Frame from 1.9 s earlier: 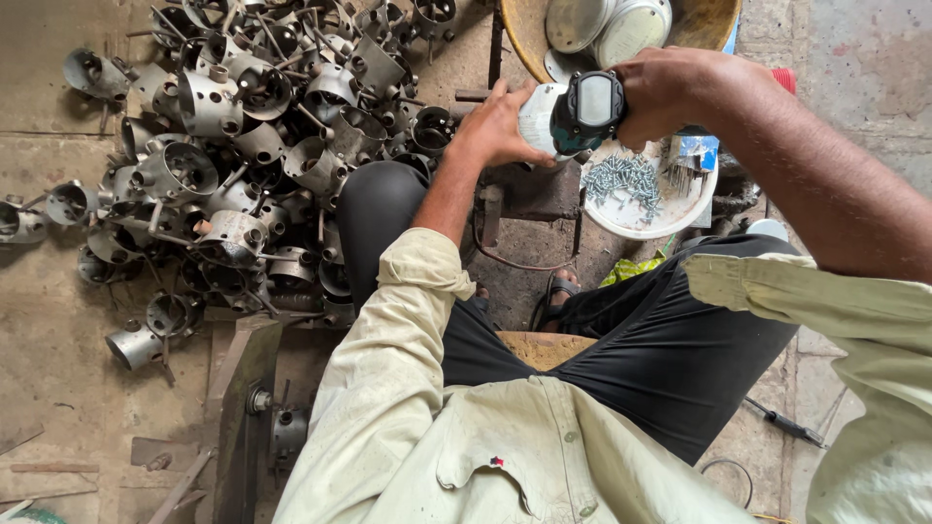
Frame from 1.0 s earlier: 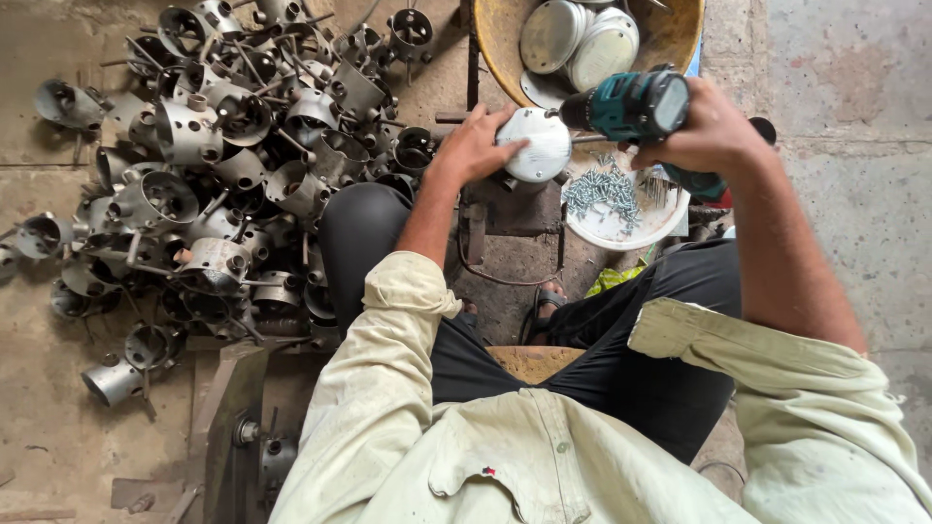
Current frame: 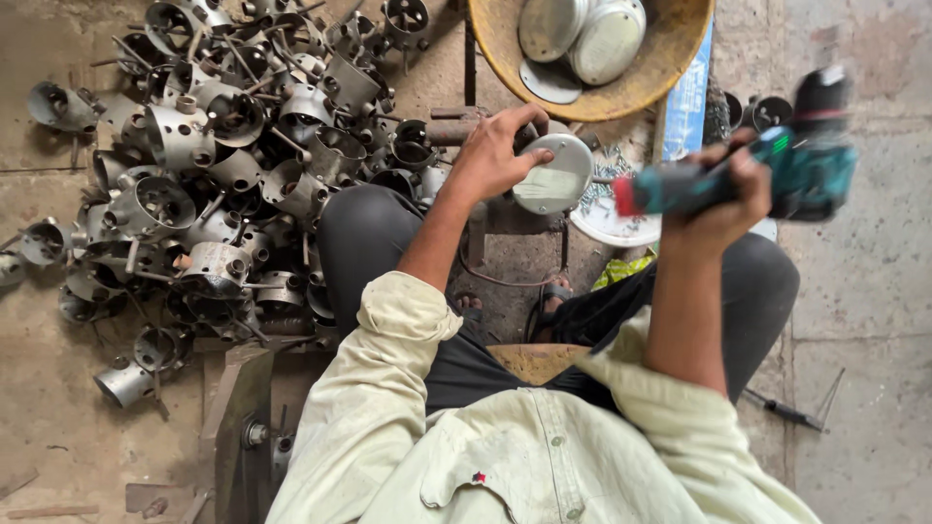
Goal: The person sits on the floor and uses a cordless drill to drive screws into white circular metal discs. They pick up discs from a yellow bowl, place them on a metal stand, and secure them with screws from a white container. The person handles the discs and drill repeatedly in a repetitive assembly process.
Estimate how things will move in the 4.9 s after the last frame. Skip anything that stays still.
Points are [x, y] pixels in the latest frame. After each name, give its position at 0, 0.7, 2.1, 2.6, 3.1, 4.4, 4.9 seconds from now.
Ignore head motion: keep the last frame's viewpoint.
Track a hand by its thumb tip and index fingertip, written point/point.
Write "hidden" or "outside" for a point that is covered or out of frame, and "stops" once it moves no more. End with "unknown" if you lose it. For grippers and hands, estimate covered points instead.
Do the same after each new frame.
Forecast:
teal and black cordless drill: [779, 172] [730, 119] [708, 230] [658, 168] [622, 163] [639, 161] [605, 135]
metal cylinder capped with white disc: [552, 173] [547, 171] [547, 158] [551, 168] [538, 173] [536, 155] [540, 153]
left hand: [550, 158]/[539, 126] [543, 155]/[548, 125] [552, 198]/[527, 110] [548, 212]/[535, 117] [559, 205]/[536, 123] [549, 193]/[549, 117] [553, 190]/[552, 109]
right hand: [741, 159]/[741, 146] [690, 103]/[700, 88] [652, 254]/[782, 220] [613, 194]/[716, 130] [597, 201]/[680, 128] [606, 193]/[610, 153] [593, 162]/[581, 149]

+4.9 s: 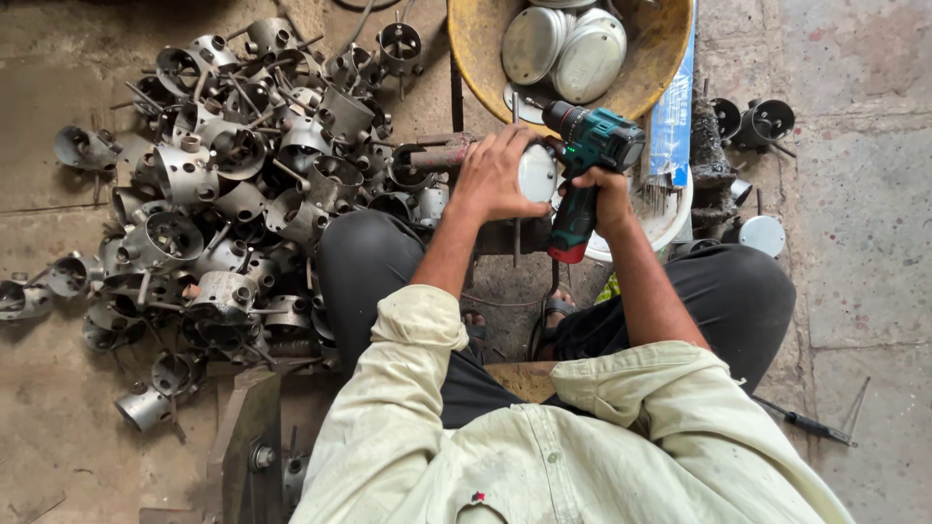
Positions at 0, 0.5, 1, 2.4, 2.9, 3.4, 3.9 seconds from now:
teal and black cordless drill: [593, 151] [592, 151] [645, 190] [651, 158] [652, 153] [623, 108] [568, 102]
right hand: [582, 179]/[570, 166] [582, 178]/[569, 164] [625, 228]/[633, 167] [655, 200]/[642, 157] [659, 194]/[641, 155] [642, 156]/[637, 126] [606, 131]/[618, 130]

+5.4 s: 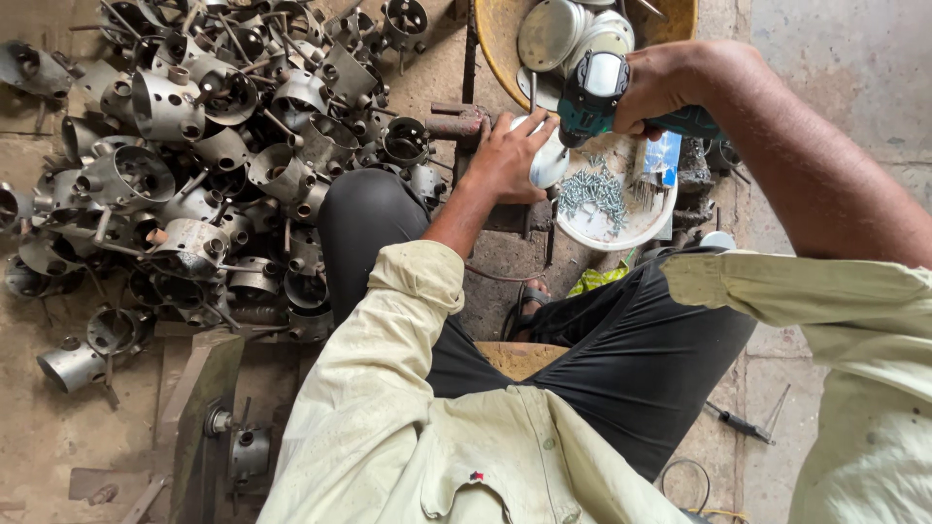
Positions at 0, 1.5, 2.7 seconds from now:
teal and black cordless drill: [600, 98] [608, 97] [626, 469]
left hand: [537, 199]/[552, 115] [537, 198]/[552, 112] [556, 186]/[536, 112]
right hand: [635, 132]/[631, 131] [634, 135]/[628, 132] [662, 483]/[639, 421]

